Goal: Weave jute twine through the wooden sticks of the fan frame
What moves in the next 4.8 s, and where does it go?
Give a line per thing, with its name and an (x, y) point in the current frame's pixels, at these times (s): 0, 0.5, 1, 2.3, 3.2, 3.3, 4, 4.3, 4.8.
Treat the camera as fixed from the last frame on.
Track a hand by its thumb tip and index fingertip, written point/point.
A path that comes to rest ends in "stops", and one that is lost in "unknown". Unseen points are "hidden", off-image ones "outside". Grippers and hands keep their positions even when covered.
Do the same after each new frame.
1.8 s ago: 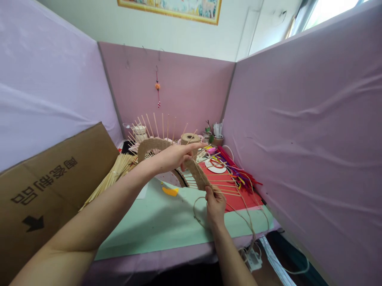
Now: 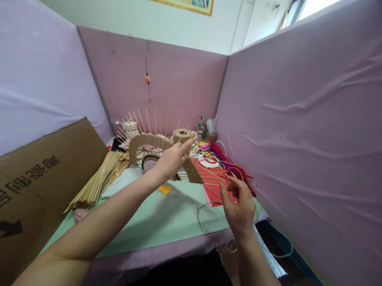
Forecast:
jute twine strand: (224, 184) (227, 162) (229, 177) (229, 189) (230, 185) (230, 185) (217, 180) (219, 179) (234, 175)
left hand: (187, 156)/(195, 138) (187, 159)/(195, 141) (187, 159)/(195, 140) (181, 145)/(190, 137) (196, 157)/(194, 161) (195, 157)/(193, 161) (197, 160)/(193, 161) (194, 159)/(192, 160) (195, 162)/(192, 164)
right hand: (222, 186)/(226, 178) (227, 159)/(225, 160) (227, 178)/(225, 179) (201, 176)/(198, 177) (201, 175)/(199, 179) (202, 176)/(202, 175) (210, 176)/(208, 176) (217, 178)/(214, 177) (231, 175)/(229, 176)

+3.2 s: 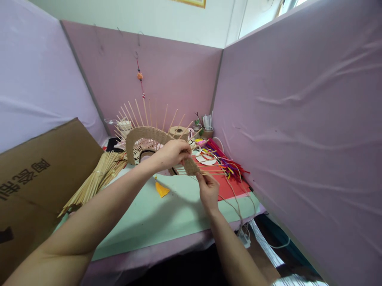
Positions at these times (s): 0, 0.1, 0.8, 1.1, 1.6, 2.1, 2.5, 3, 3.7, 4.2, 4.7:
jute twine strand: (226, 181) (226, 181) (213, 176) (215, 176) (228, 171) (223, 176) (200, 181) (201, 171) (201, 170) (201, 166) (203, 164)
left hand: (191, 155)/(189, 159) (190, 155)/(189, 158) (192, 158)/(188, 159) (190, 156)/(187, 158) (191, 159)/(188, 161) (190, 156)/(186, 159) (190, 152)/(186, 154) (190, 152)/(187, 153) (189, 153)/(192, 142) (190, 157)/(199, 145) (195, 156)/(194, 154)
right hand: (197, 173)/(195, 176) (198, 174)/(198, 172) (207, 173)/(204, 173) (213, 174)/(211, 173) (227, 172)/(225, 172) (219, 176)/(217, 177) (200, 181)/(199, 185) (197, 171)/(195, 169) (198, 168)/(195, 169) (197, 165)/(194, 165) (198, 164)/(199, 158)

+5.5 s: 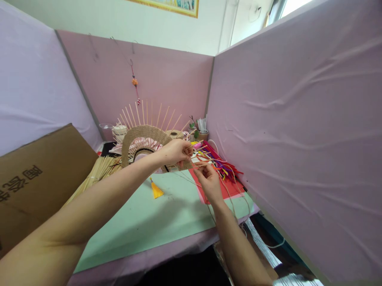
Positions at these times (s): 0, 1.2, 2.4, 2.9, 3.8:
woven semicircular fan frame with wooden sticks: (152, 140) (150, 137) (150, 141) (149, 148) (154, 153)
jute twine strand: (196, 169) (190, 178) (186, 161) (184, 164) (192, 185)
left hand: (191, 161)/(191, 157) (187, 162)/(186, 156) (174, 156)/(175, 143) (177, 162)/(183, 153) (181, 170)/(182, 172)
right hand: (196, 169)/(196, 167) (190, 178)/(191, 177) (184, 161)/(184, 164) (185, 164)/(184, 165) (188, 172)/(191, 171)

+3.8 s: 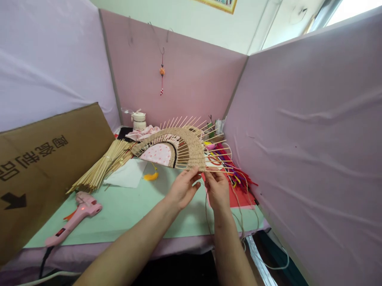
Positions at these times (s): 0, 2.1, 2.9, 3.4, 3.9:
jute twine strand: (206, 184) (214, 197) (221, 196) stops
pink hot glue gun: (81, 213) (170, 194) (183, 193) (187, 195) (190, 201)
left hand: (199, 167)/(198, 169) (172, 201)/(181, 205) (185, 200)/(188, 200) (188, 204)/(188, 199) (189, 210)/(190, 205)
right hand: (205, 170)/(206, 170) (220, 173)/(215, 182) (222, 173)/(219, 186) (221, 174)/(214, 180) (221, 174)/(219, 186)

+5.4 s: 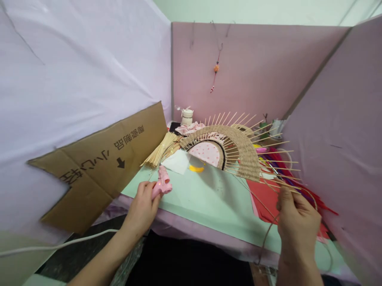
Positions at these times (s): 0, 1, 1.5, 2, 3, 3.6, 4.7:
jute twine strand: (272, 213) (277, 207) (261, 186) (256, 186) (262, 189) (272, 195) (255, 181)
pink hot glue gun: (161, 185) (156, 178) stops
left hand: (159, 191)/(158, 184) (248, 165)/(245, 169) (252, 167)/(243, 172) (251, 166)/(242, 172) (241, 174)/(244, 177) (240, 179)/(243, 182) (237, 180)/(243, 183)
right hand: (282, 187)/(274, 190) (283, 185)/(272, 183) (265, 188)/(258, 190) (257, 187)/(253, 193) (258, 183)/(255, 185) (265, 191)/(266, 194) (251, 172)/(251, 179)

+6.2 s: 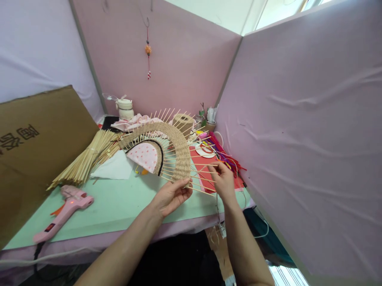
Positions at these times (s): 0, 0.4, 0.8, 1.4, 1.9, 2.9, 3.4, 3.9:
jute twine strand: (210, 167) (195, 159) (194, 160) (196, 162) (198, 162) (210, 167) (212, 161) (189, 152)
left hand: (189, 180)/(189, 179) (188, 178)/(188, 173) (187, 178)/(188, 173) (183, 173)/(187, 171) (189, 175)/(185, 172) (188, 178)/(184, 174) (186, 180)/(184, 176) (182, 175)/(183, 173)
right hand: (208, 164)/(208, 168) (192, 154)/(192, 157) (191, 158)/(192, 161) (194, 158)/(194, 161) (197, 160)/(199, 163) (209, 167)/(210, 170) (212, 158)/(212, 161) (185, 152)/(183, 153)

